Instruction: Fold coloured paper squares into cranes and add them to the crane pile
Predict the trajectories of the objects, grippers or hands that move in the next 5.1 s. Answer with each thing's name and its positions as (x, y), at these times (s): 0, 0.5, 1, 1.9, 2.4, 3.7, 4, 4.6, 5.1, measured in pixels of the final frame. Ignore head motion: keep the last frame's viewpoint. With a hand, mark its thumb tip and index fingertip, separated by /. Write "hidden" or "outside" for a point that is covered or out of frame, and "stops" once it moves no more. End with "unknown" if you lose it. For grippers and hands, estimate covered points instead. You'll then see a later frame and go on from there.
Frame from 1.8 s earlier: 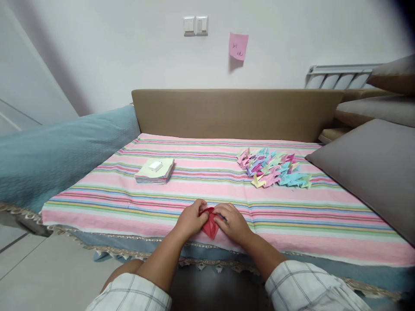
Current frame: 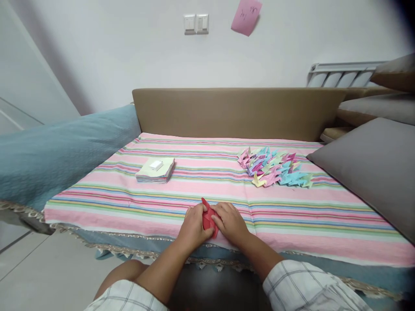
left hand: (209, 226)/(208, 214) (203, 216)/(203, 203) (200, 218)/(199, 210) (203, 218)/(203, 212) (202, 217)/(207, 209) (208, 218)/(209, 219) (209, 217)/(206, 221) stops
right hand: (213, 216)/(209, 208) (213, 218)/(208, 214) (212, 218)/(208, 215) (209, 216)/(204, 208) (211, 217)/(205, 208) (220, 214)/(216, 212) (219, 210)/(218, 215) (216, 209)/(219, 209) (216, 211)/(219, 210)

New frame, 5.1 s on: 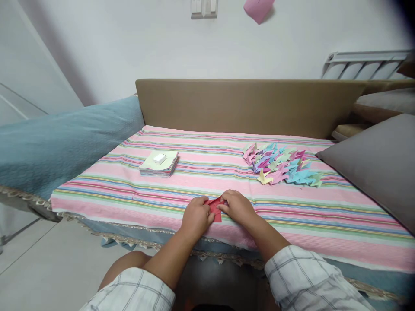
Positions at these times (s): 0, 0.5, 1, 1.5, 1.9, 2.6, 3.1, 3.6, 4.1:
left hand: (212, 213)/(209, 217) (204, 216)/(202, 212) (200, 224)/(208, 217) (216, 231)/(223, 213) stops
right hand: (219, 206)/(222, 205) (219, 207)/(222, 205) (218, 206)/(222, 205) (224, 202)/(222, 204) (224, 202)/(224, 204) (223, 206)/(224, 203) (224, 205)/(225, 199) (232, 207)/(226, 208) (235, 213)/(225, 211)

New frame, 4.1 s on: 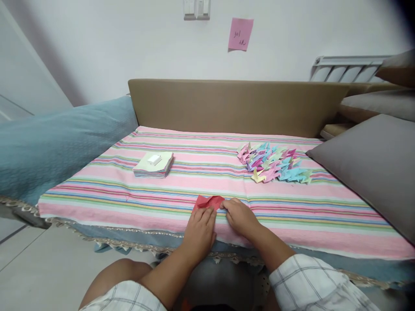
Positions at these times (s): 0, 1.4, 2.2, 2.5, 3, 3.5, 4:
left hand: (213, 231)/(218, 211) (195, 220)/(195, 217) (213, 226)/(215, 210) (214, 217)/(210, 208) (202, 209)/(208, 210) (208, 218)/(214, 208) (211, 217)/(212, 216)
right hand: (230, 212)/(220, 210) (226, 219)/(213, 215) (226, 209)/(218, 202) (224, 213)/(216, 208) (233, 203)/(224, 197) (222, 216)/(216, 213) (220, 218)/(215, 215)

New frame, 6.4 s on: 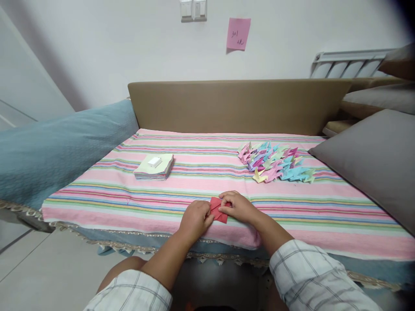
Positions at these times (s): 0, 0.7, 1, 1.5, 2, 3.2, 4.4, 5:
left hand: (213, 214)/(211, 217) (213, 224)/(221, 219) (214, 224)/(221, 219) (213, 224)/(223, 218) (215, 224)/(223, 217) (207, 214)/(204, 217) (204, 220)/(200, 219) (211, 224)/(218, 218)
right hand: (220, 209)/(221, 209) (224, 206)/(224, 209) (228, 205)/(225, 206) (234, 201)/(228, 203) (224, 209)/(228, 201) (217, 215)/(213, 216) (216, 213)/(215, 213) (216, 212)/(214, 213)

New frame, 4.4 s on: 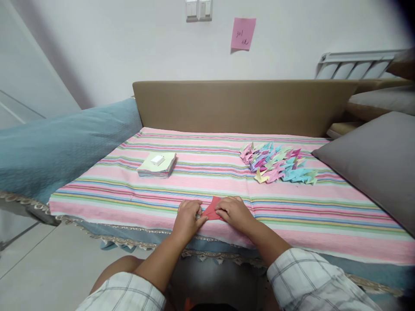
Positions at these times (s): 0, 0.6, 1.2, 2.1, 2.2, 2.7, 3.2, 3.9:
left hand: (205, 218)/(201, 217) (211, 222)/(219, 216) (213, 226)/(220, 219) (213, 228)/(219, 219) (213, 228)/(219, 219) (214, 229)/(220, 218) (212, 228)/(219, 219) (204, 225)/(210, 218)
right hand: (217, 211)/(216, 212) (217, 211)/(215, 211) (221, 209)/(217, 209) (229, 205)/(224, 197) (230, 205)/(224, 197) (224, 210)/(224, 191) (233, 203)/(228, 187) (221, 234)/(213, 207)

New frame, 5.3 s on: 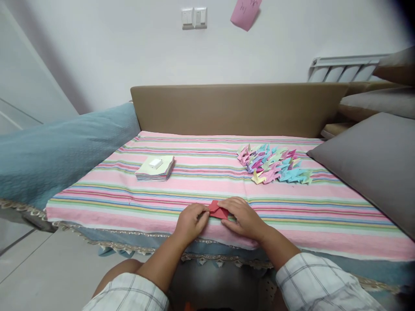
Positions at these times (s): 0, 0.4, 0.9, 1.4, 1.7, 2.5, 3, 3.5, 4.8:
red origami paper: (218, 210) (221, 205) (223, 210) (222, 209) (221, 209) (219, 210) (223, 208) (226, 208) (228, 209)
left hand: (208, 213)/(211, 213) (205, 203)/(207, 198) (215, 216)/(218, 210) (212, 212)/(215, 209) (212, 213)/(216, 209) (214, 211)/(218, 206) (218, 201)/(219, 205) (219, 199)/(218, 204) (219, 216)/(225, 214)
right hand: (223, 222)/(216, 206) (225, 200)/(223, 198) (228, 203)/(225, 199) (222, 212)/(220, 199) (217, 213)/(218, 203) (223, 205)/(226, 207) (224, 207)/(226, 209) (224, 209)/(224, 206) (240, 202)/(232, 199)

